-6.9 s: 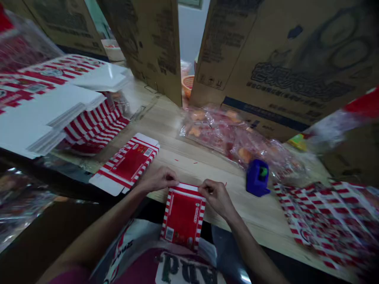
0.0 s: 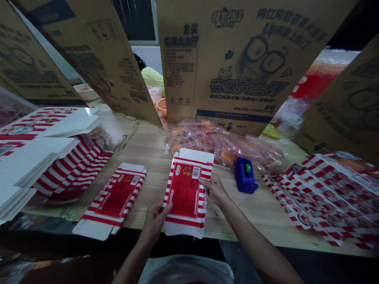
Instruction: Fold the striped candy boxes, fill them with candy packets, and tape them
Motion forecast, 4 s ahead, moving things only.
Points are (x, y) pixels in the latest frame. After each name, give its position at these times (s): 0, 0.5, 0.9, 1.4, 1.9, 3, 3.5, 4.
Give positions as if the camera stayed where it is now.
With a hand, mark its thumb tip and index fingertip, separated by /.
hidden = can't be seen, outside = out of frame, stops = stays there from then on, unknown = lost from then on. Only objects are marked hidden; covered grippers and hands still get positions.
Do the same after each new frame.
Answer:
red striped candy box: (187, 193) (182, 221) (182, 223) (181, 225) (181, 228) (184, 231) (179, 217) (170, 225)
left hand: (173, 204)/(177, 206) (172, 198)/(170, 183) (172, 199)/(172, 188) (171, 191)/(172, 184) (171, 194)/(171, 196) (171, 203)/(173, 204) (170, 188)/(170, 185) (183, 188)/(180, 189)
right hand: (199, 180)/(196, 175) (196, 207)/(196, 192) (198, 196)/(196, 188) (195, 191)/(194, 185) (194, 193)/(195, 197) (196, 202)/(194, 203) (253, 180)/(254, 182) unknown

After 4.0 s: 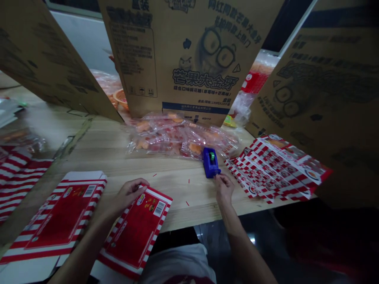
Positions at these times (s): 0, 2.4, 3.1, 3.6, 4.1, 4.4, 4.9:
red striped candy box: (137, 230) (145, 204) (137, 213) (142, 207) (142, 208) (145, 209) (146, 211)
clear candy packet: hidden (211, 139) (201, 206) (199, 205) (195, 205) (189, 199) (184, 199)
left hand: (149, 188)/(147, 189) (146, 212)/(157, 197) (146, 235)/(151, 194) (156, 220)/(152, 187) (158, 221)/(155, 187) (160, 228)/(159, 190) (156, 232)/(157, 193)

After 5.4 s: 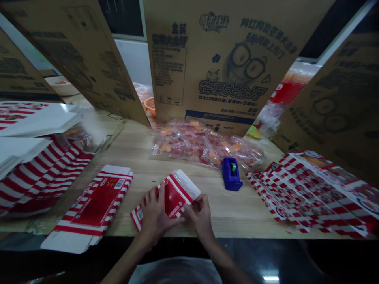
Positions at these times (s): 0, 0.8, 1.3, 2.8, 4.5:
red striped candy box: (166, 202) (176, 239) (175, 241) (175, 242) (180, 241)
left hand: (178, 212)/(161, 183) (170, 213)/(166, 211) (168, 204)/(164, 198) (172, 209)/(172, 206) (177, 208)/(174, 206)
right hand: (189, 202)/(198, 201) (190, 205)/(191, 209) (191, 203)/(192, 197) (188, 209)/(188, 206) (239, 190)/(236, 192)

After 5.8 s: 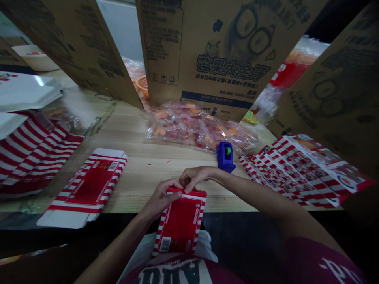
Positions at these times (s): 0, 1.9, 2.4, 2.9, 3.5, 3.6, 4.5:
red striped candy box: (180, 222) (294, 136) stops
red striped candy box: (89, 185) hidden (172, 175) (171, 189) (165, 202) (165, 204) (165, 209)
right hand: (186, 199)/(186, 192) outside (175, 186)/(174, 169) (179, 181)/(178, 176) (176, 192)/(174, 180) (179, 187)/(181, 173) (176, 175)/(176, 175)

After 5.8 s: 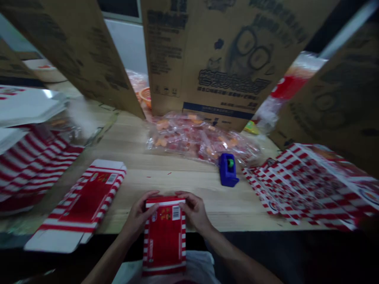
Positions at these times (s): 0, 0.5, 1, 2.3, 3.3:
red striped candy box: (165, 234) (154, 218) (158, 217) (158, 234) (162, 195)
clear candy packet: hidden hidden hidden (220, 147) (209, 178)
left hand: (158, 203)/(158, 195) (157, 187)/(155, 180) (166, 184)/(164, 179) (178, 207)/(181, 200) (162, 223)/(170, 185)
right hand: (180, 204)/(178, 200) (236, 174)/(235, 177) (237, 185)/(235, 187) (187, 210)/(178, 206) (212, 180)/(204, 172)

